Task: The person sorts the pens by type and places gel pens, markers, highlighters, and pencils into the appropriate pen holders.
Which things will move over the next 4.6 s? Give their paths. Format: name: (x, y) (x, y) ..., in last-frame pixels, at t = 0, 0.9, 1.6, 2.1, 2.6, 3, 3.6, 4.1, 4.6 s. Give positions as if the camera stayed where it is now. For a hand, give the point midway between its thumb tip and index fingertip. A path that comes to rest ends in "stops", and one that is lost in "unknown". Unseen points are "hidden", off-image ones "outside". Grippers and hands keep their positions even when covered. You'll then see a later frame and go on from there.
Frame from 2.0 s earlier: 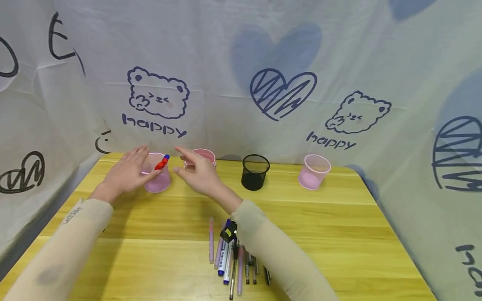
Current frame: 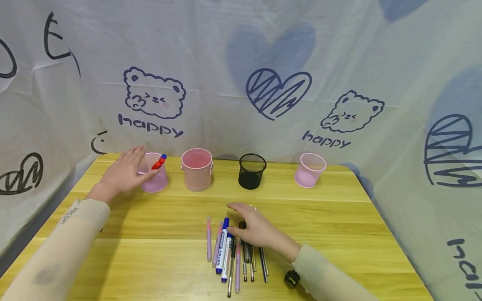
white marker with blue cap: (222, 246) (222, 246) (221, 244) (220, 243) (220, 234) (220, 228) (225, 217) (227, 199) (221, 181)
right hand: (226, 212) (222, 225) (220, 222) (219, 219) (218, 212) (219, 206) (225, 196) (232, 180) (231, 166)

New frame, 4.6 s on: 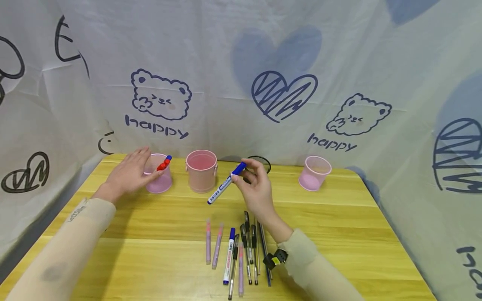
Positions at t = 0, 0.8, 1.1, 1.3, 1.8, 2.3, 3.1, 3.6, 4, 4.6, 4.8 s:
white marker with blue cap: (226, 183) (205, 157) (196, 150) (190, 144) (177, 144) (172, 149) (162, 160) stops
right hand: (236, 168) (218, 149) (209, 143) (204, 138) (189, 135) (181, 139) (173, 151) (165, 153) (171, 149) (198, 147) (206, 152)

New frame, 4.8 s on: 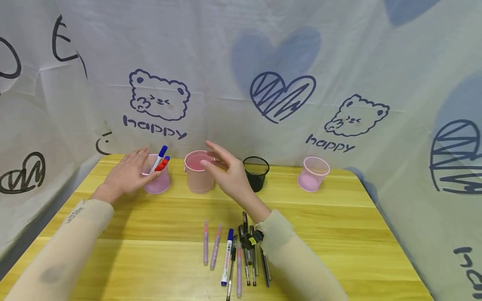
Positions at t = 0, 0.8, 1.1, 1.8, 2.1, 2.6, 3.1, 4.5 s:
white marker with blue cap: (227, 258) (227, 258) (227, 258) (227, 258) (228, 257) (225, 257) (225, 256) (226, 234)
right hand: (204, 152) (219, 192) (223, 205) (225, 225) (224, 230) (219, 233) (218, 231) (229, 210)

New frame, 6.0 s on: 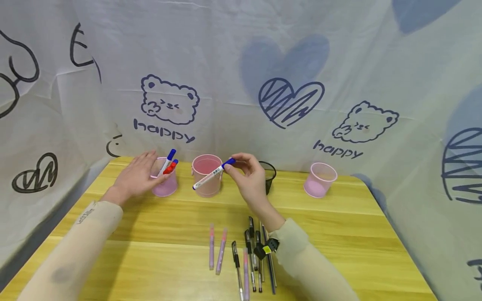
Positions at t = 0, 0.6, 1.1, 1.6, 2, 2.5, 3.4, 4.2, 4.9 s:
white marker with blue cap: (214, 173) (203, 159) (193, 149) (182, 149) (176, 153) (170, 160) (168, 163) stops
right hand: (228, 162) (217, 149) (208, 140) (196, 140) (187, 141) (181, 148) (176, 158) (197, 156) (236, 168)

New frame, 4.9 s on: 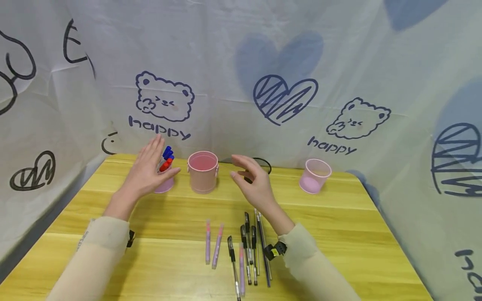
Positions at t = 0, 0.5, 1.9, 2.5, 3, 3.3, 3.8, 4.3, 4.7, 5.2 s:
yellow pencil with eraser: hidden (265, 246) (265, 246) (266, 247) (269, 249) (277, 247) (282, 244) (274, 230) (260, 202) (254, 166)
left hand: (174, 153) (198, 152) (207, 158) (204, 156) unknown
right hand: (231, 164) (247, 184) (257, 209) (257, 213) (258, 214) (259, 214) (261, 210) (264, 192) (269, 174) (275, 149)

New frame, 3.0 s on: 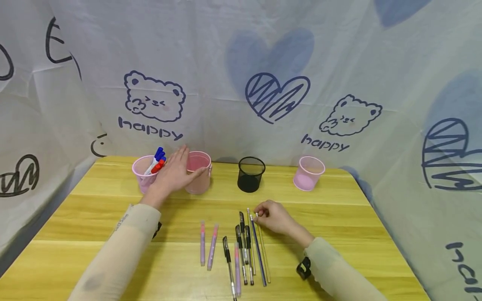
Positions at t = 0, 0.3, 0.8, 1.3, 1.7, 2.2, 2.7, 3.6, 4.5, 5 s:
yellow pencil with eraser: (264, 248) (273, 246) (277, 242) (268, 229) (254, 202) (247, 165) (234, 148) (211, 161) (206, 166) (207, 166)
right hand: (253, 213) (254, 213) (256, 209) (258, 192) (263, 173) (268, 148) (256, 133) (221, 150) (215, 157) (230, 161)

